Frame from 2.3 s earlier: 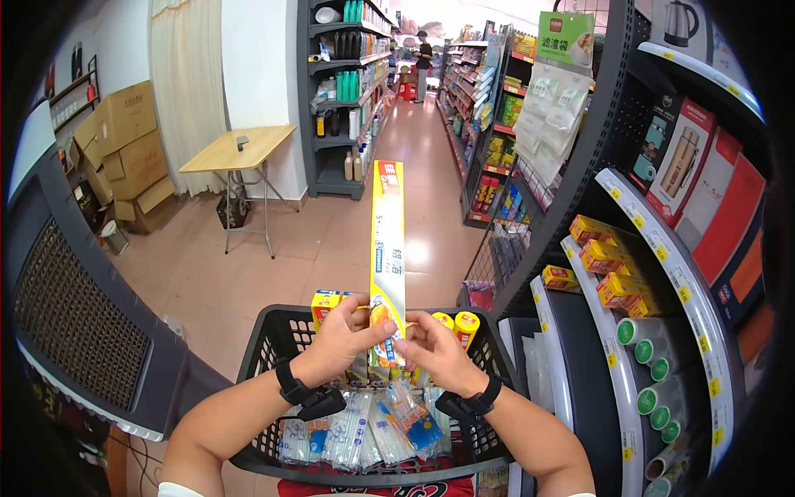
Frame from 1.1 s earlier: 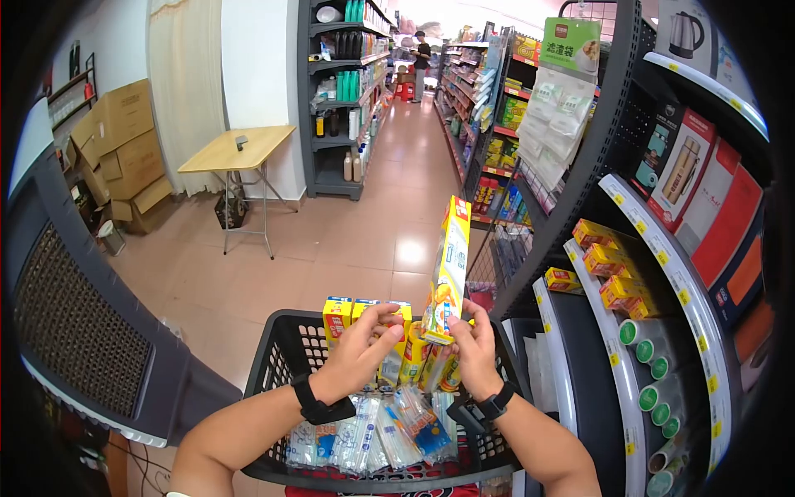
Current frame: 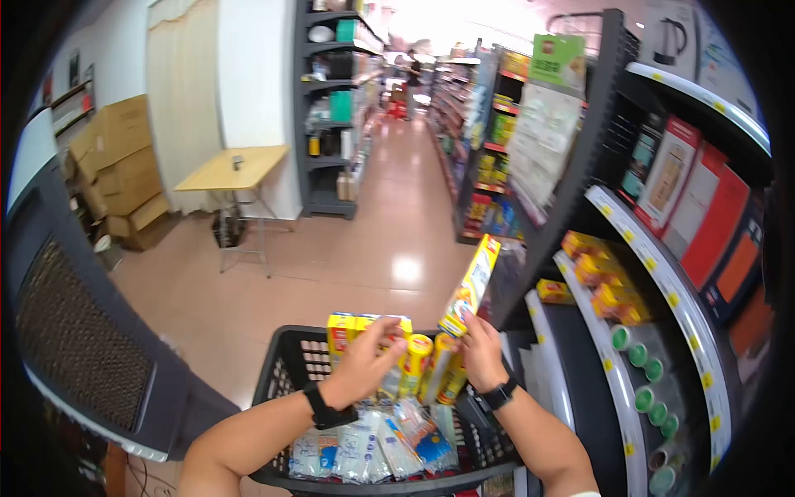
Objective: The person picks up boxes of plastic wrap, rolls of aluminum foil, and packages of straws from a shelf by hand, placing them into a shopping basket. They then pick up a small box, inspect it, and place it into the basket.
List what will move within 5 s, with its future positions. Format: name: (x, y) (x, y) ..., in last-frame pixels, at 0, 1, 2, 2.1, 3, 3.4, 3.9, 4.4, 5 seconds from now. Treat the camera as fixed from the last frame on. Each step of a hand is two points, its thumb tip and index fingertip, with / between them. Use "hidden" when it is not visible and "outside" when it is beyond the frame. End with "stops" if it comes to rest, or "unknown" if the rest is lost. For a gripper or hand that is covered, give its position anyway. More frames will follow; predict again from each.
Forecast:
yellow Glad aluminum foil box: (472, 286) (566, 312) (562, 302) stops
yellow Glad aluminum foil box: (340, 340) (340, 340) (340, 340) (340, 340) (353, 362) (355, 361) (360, 369) (414, 358) (436, 326)
left hand: (403, 345)/(398, 324) (413, 363)/(412, 338) (394, 336)/(393, 315) (377, 323)/(379, 305) (350, 351)/(352, 313) (350, 353)/(354, 313) (358, 364)/(355, 332) (389, 316)/(371, 275) (374, 304)/(389, 304)
right hand: (461, 312)/(452, 316) (567, 304)/(562, 308) (550, 301)/(550, 308) (521, 308)/(520, 312) (420, 349)/(418, 347) (421, 360)/(418, 358) (435, 342)/(433, 341) (445, 334)/(424, 340) (441, 327)/(433, 334)

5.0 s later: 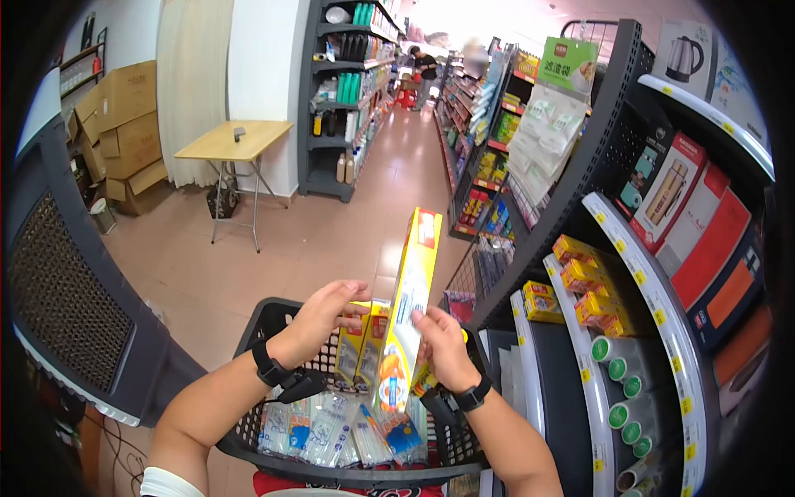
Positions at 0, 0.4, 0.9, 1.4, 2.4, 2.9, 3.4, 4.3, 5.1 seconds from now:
yellow Glad aluminum foil box: (544, 307) (544, 307) (544, 307) (544, 307) (544, 307) (544, 307) (544, 307) (553, 339) (483, 382)
yellow Glad aluminum foil box: (409, 311) (418, 312) (415, 318) (416, 312) (395, 309) (388, 318) (375, 316) (364, 320) (359, 334)
left hand: (349, 281)/(365, 285) (383, 320)/(393, 332) (385, 326)/(394, 334) (388, 336)/(392, 332) (388, 338)/(386, 319) (387, 338)/(385, 307) (382, 328)/(379, 305) (365, 315)/(364, 301) (359, 310)/(369, 305)
right hand: (414, 313)/(406, 320) (437, 301)/(417, 318) (435, 299)/(410, 316) (433, 302)/(411, 316) (416, 311)/(403, 310) (388, 344)/(393, 319) (514, 281)/(503, 291) (565, 358)/(549, 355) (581, 369)/(556, 356)

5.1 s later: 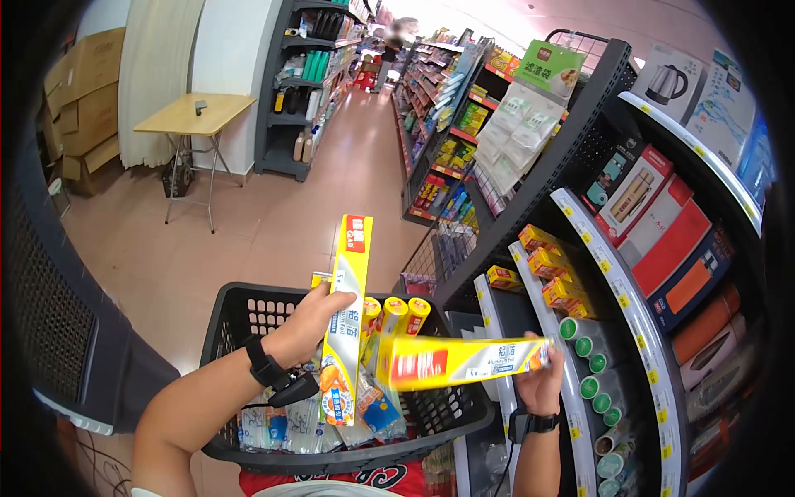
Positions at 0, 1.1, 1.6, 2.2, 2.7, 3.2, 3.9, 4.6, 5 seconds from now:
yellow Glad aluminum foil box: (466, 360) (419, 357) (406, 323) (401, 296) (489, 321) (507, 297) (509, 291) stops
yellow Glad aluminum foil box: (347, 318) (370, 372) (354, 351) (350, 322) (343, 315) (342, 317) (362, 314) (391, 299) (355, 288)
left hand: (348, 293)/(355, 287) (403, 358)/(404, 352) (382, 330)/(390, 326) (368, 302)/(370, 296) (343, 267)/(366, 287) (342, 274)/(362, 288) (372, 314)/(373, 296) (396, 351)/(385, 289) (359, 306)/(344, 260)
right hand: (555, 345)/(530, 335) (436, 278)/(424, 289) (436, 272)/(413, 290) (418, 303)/(401, 299) (503, 323)/(486, 324) (516, 293)/(508, 297) (512, 295)/(512, 298) (368, 381)/(382, 308) (407, 338)/(421, 304)

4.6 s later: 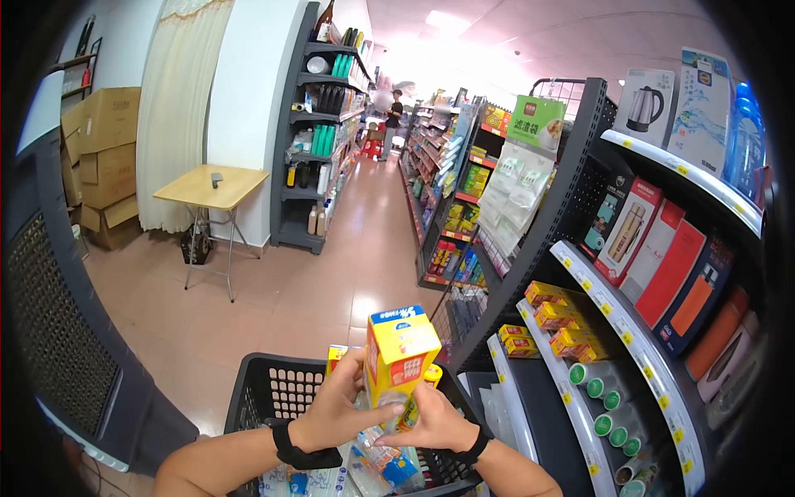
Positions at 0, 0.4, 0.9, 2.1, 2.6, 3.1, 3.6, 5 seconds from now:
yellow Glad aluminum foil box: (397, 367) (366, 358) (417, 364) (423, 399) (439, 379) (451, 365) (439, 362) (433, 367)
left hand: (402, 410)/(390, 359) (368, 374)/(355, 335) (358, 352)/(357, 337) (351, 362)/(365, 367) (354, 359)/(371, 362) (362, 364)/(377, 372) (356, 349)/(377, 361) (394, 410)/(387, 349)
right hand: (381, 437)/(391, 374) (417, 399)/(427, 368) (475, 374)/(476, 342) (424, 434)/(495, 386) (458, 397)/(507, 360) (524, 351)/(505, 341) (513, 344)/(491, 342) (475, 352)/(457, 351)

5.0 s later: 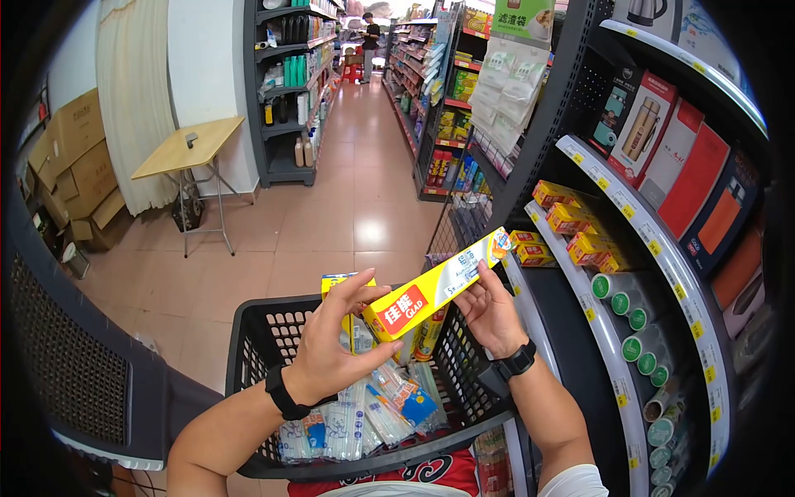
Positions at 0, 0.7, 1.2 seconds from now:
yellow Glad aluminum foil box: (437, 286) (443, 269) (458, 278)
left hand: (394, 347)/(372, 272) (349, 289)/(368, 286) (398, 353)/(399, 298)
right hand: (484, 264)/(463, 265) (508, 260)/(477, 265) (488, 260)/(471, 265)

